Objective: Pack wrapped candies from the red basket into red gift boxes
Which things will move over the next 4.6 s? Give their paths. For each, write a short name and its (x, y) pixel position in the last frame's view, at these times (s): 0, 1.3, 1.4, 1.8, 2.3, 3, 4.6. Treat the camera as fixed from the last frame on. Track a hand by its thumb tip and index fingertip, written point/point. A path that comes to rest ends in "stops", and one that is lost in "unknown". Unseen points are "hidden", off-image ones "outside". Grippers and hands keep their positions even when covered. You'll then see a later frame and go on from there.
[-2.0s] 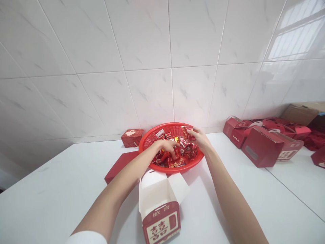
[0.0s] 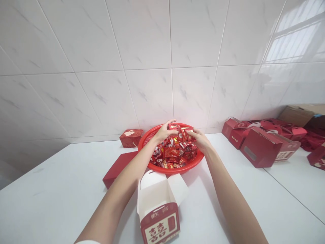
red gift box with double-happiness label: (158, 211) (158, 211) (158, 211) (158, 211) (158, 211) (158, 211) (153, 225)
handful of red wrapped candies: (187, 134) (190, 132) (190, 133) (189, 133) (188, 133) (188, 134) (162, 172)
left hand: (180, 133)/(178, 120) (176, 158)/(179, 152) (176, 154)/(177, 151) (175, 152)/(176, 153) (166, 169)/(169, 163) (171, 149)/(180, 142) (140, 227)/(145, 196)
right hand: (185, 131)/(184, 131) (187, 129)/(188, 129) (187, 129)/(188, 129) (187, 130)/(187, 130) (186, 130)/(185, 131) (186, 130)/(186, 131) (154, 181)/(163, 184)

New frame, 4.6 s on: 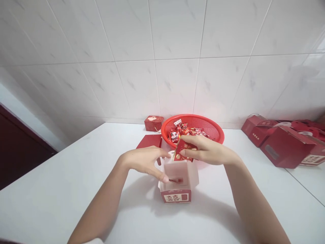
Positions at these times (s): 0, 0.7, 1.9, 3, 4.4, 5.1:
red gift box with double-happiness label: (176, 184) (178, 185) (193, 187) (206, 184) outside outside
handful of red wrapped candies: (184, 149) (175, 185) hidden hidden hidden hidden
left hand: (169, 182)/(169, 165) (168, 184)/(175, 159) (194, 190)/(193, 157) (200, 180)/(200, 176) (207, 202)/(212, 208) (205, 200)/(211, 202)
right hand: (183, 151)/(190, 154) (180, 159)/(172, 158) (202, 192)/(198, 180) (211, 174)/(212, 169) (320, 155)/outside (216, 206)/(211, 212)

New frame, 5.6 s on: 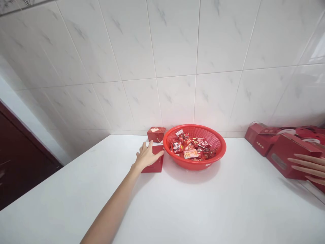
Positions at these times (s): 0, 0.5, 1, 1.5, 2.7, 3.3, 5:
red gift box with oval handle slot: (153, 159) (134, 161) (168, 183) (195, 193) (202, 196) stops
left hand: (161, 151)/(152, 141) (127, 154)/(142, 144) (158, 171)/(170, 172) (194, 175)/(198, 175) (196, 177)/(197, 159) (195, 148)/(197, 146) (201, 154)/(204, 151)

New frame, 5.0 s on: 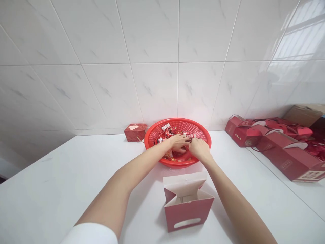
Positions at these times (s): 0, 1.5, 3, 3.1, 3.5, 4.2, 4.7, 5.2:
handful of red wrapped candies: hidden (192, 131) (199, 132) (199, 133) (199, 132) (196, 131) (194, 132) (193, 132)
left hand: (186, 152)/(189, 148) (185, 130)/(188, 130) (183, 150)/(189, 142) (182, 150)/(188, 141) (177, 148)/(181, 142) (185, 135)/(180, 135) (190, 130)/(183, 133) (190, 130)/(186, 133)

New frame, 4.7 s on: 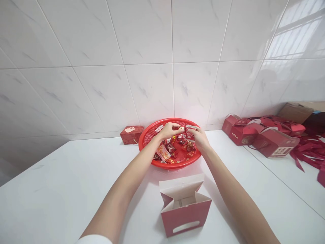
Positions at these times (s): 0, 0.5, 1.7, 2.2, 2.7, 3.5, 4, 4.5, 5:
left hand: (186, 131)/(180, 134) (186, 131)/(183, 134) (178, 139)/(176, 138) (182, 130)/(173, 132) (174, 141)/(176, 141) (180, 154)/(185, 150) (177, 131)/(182, 131) (177, 131)/(183, 129) (179, 130)/(182, 121)

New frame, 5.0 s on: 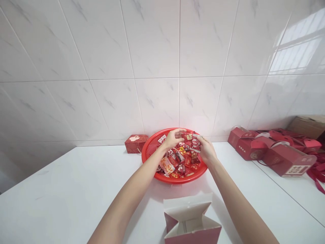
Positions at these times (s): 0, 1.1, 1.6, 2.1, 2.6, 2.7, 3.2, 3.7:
left hand: (184, 141)/(188, 132) (187, 166)/(190, 165) (185, 161)/(188, 159) (176, 164)/(180, 169) (182, 154)/(184, 158) (183, 160)/(185, 161) (179, 175)/(181, 172) (187, 151)/(186, 152)

